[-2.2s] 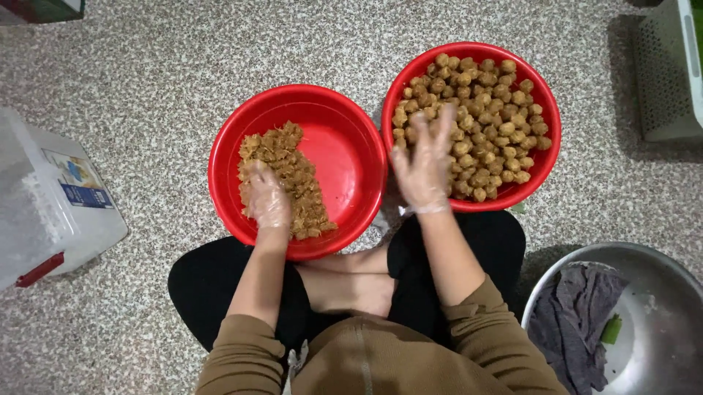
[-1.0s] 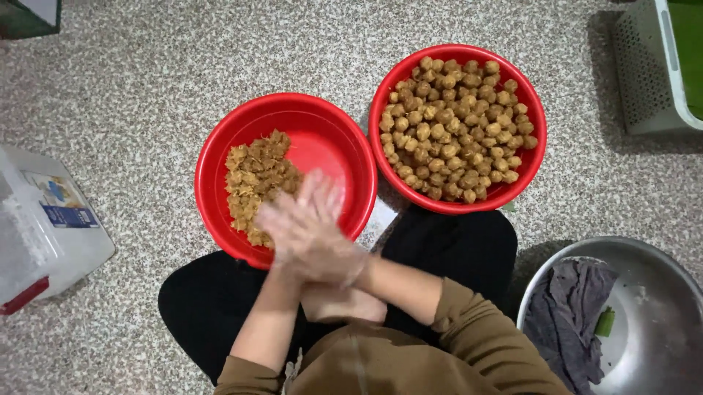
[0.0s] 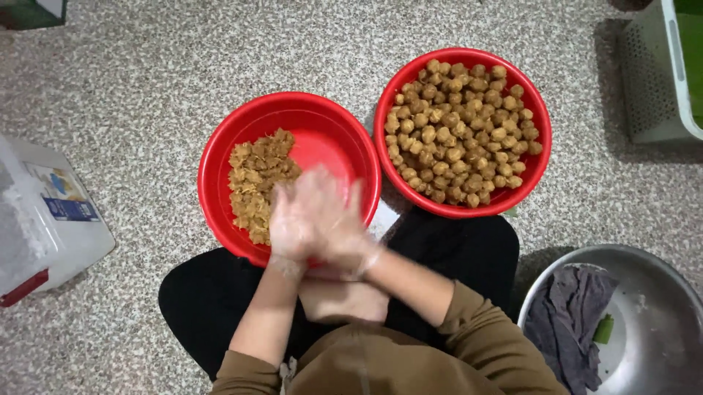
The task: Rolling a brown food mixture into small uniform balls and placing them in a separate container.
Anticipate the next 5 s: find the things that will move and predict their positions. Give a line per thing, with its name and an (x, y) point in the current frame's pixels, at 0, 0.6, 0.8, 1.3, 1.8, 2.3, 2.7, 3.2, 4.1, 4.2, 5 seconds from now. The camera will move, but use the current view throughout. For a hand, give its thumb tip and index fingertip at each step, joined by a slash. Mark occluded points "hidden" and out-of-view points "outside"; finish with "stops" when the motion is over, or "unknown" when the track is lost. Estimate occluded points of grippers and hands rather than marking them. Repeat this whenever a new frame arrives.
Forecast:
left hand: (283, 190)/(318, 174) (309, 202)/(331, 191) (297, 193)/(319, 186) (263, 199)/(247, 177) (247, 221)/(238, 200) (267, 205)/(238, 191) (266, 214)/(245, 190) (273, 203)/(258, 192) (317, 204)/(316, 210) (303, 193)/(317, 187) (278, 208)/(296, 180)
right hand: (299, 231)/(292, 187) (303, 206)/(304, 159) (318, 224)/(311, 185) (421, 141)/(437, 124) (417, 136)/(449, 111) (358, 170)/(375, 136) (356, 174)/(368, 144) (353, 177)/(363, 147) (324, 191)/(321, 161) (305, 215)/(301, 166) (287, 243)/(280, 197)

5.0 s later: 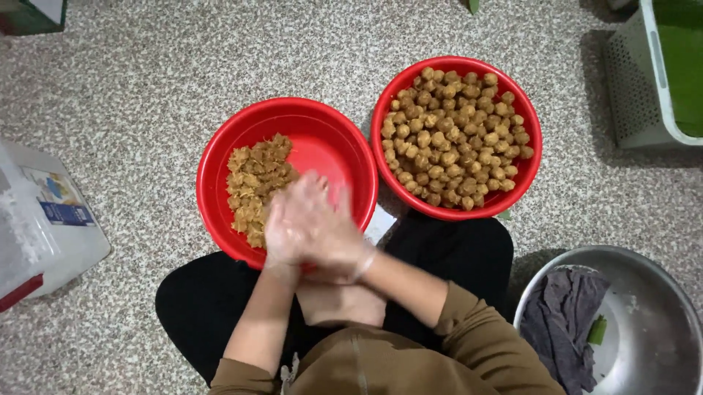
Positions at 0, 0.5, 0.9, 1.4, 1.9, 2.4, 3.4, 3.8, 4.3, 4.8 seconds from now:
left hand: (281, 208)/(299, 181) (305, 213)/(324, 202) (299, 221)/(326, 205) (276, 205)/(265, 190) (257, 223)/(241, 209) (315, 199)/(329, 184) (296, 200)/(323, 190) (280, 193)/(305, 174) (272, 209)/(257, 203) (290, 206)/(276, 184)
right hand: (289, 243)/(282, 197) (274, 258)/(258, 214) (290, 219)/(289, 172) (358, 184)/(363, 149) (378, 166)/(393, 141) (271, 274)/(261, 205) (305, 226)/(309, 183) (301, 239)/(297, 208) (420, 140)/(453, 113) (312, 193)/(316, 161)

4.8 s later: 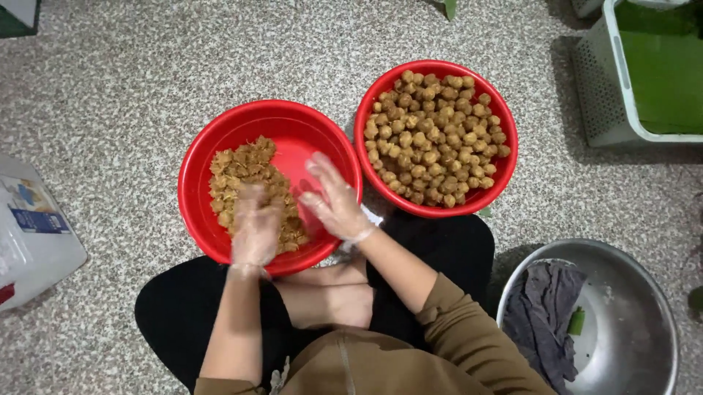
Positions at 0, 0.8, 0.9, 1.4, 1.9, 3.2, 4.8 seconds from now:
left hand: (280, 211)/(265, 190) (281, 212)/(304, 197) (273, 216)/(277, 196) (302, 199)/(331, 197) (269, 193)/(308, 185) (276, 210)/(291, 187) (281, 200)/(261, 184)
right hand: (301, 198)/(305, 166) (283, 219)/(284, 172) (283, 228)/(280, 186) (268, 254)/(259, 199) (293, 231)/(288, 196) (276, 233)/(284, 172) (315, 209)/(319, 192)

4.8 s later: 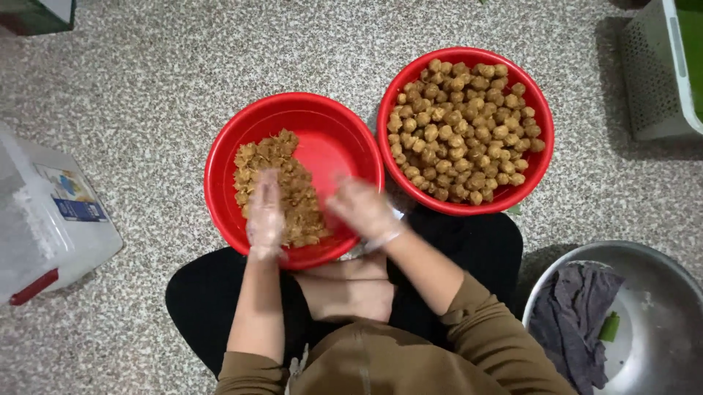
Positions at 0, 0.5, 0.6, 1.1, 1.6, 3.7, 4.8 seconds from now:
left hand: (293, 193)/(273, 177) (284, 196)/(260, 187) (286, 197)/(261, 184) (310, 202)/(322, 186) (298, 194)/(331, 180) (267, 195)/(307, 167) (301, 199)/(274, 205)
right hand: (327, 202)/(332, 184) (417, 135)/(449, 106) (407, 141)/(433, 110) (313, 203)/(316, 155) (289, 250)/(285, 195) (302, 229)/(299, 186) (417, 168)/(426, 157)

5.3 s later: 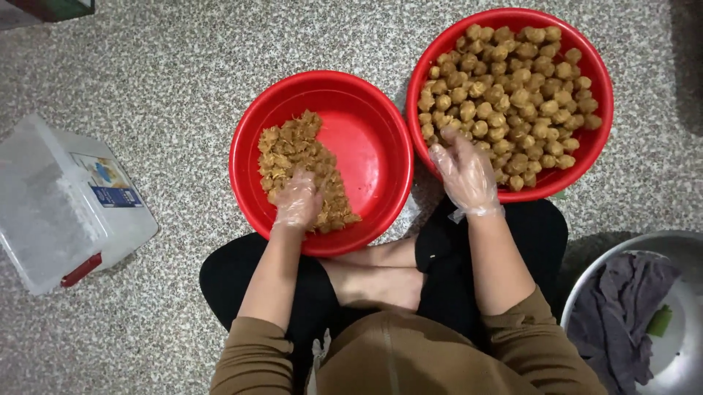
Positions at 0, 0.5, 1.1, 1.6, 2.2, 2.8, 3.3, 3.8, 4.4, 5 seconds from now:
left hand: (325, 191)/(312, 181) (347, 190)/(362, 170) (303, 193)/(336, 170) (304, 190)/(334, 163) (305, 163)/(310, 148) (311, 169)/(310, 151) (328, 198)/(368, 179) (314, 187)/(349, 171) (307, 155)/(317, 142) (326, 162)/(324, 162)
right hand: (434, 151)/(441, 139) (344, 191)/(347, 152) (297, 240)/(303, 166) (311, 239)/(311, 183) (358, 185)/(361, 152) (415, 143)/(440, 99) (309, 224)/(318, 157) (324, 233)/(325, 170) (387, 159)/(424, 129) (430, 136)/(442, 111)

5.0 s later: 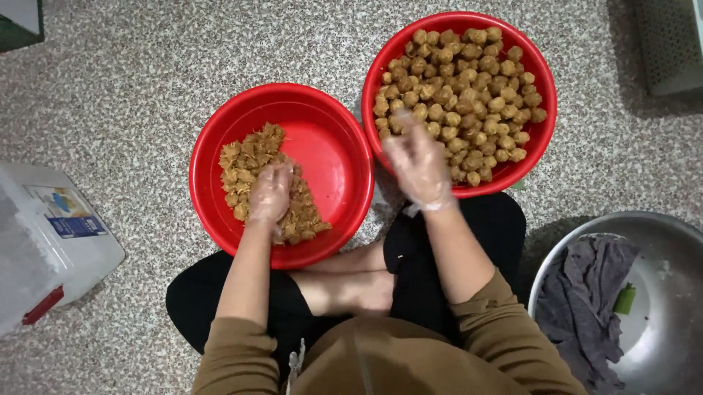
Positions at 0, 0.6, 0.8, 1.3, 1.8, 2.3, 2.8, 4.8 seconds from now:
left hand: (292, 171)/(291, 172) (292, 187)/(320, 173) (314, 198)/(345, 183) (276, 183)/(315, 165) (281, 179)/(310, 165) (241, 175)/(244, 143) (254, 154)/(247, 145) (272, 185)/(306, 168)
right hand: (384, 138)/(394, 113) (301, 239)/(297, 167) (273, 260)/(261, 188) (292, 234)/(293, 170) (320, 216)/(304, 193) (434, 124)/(462, 95) (343, 175)/(346, 144) (301, 222)/(290, 185)

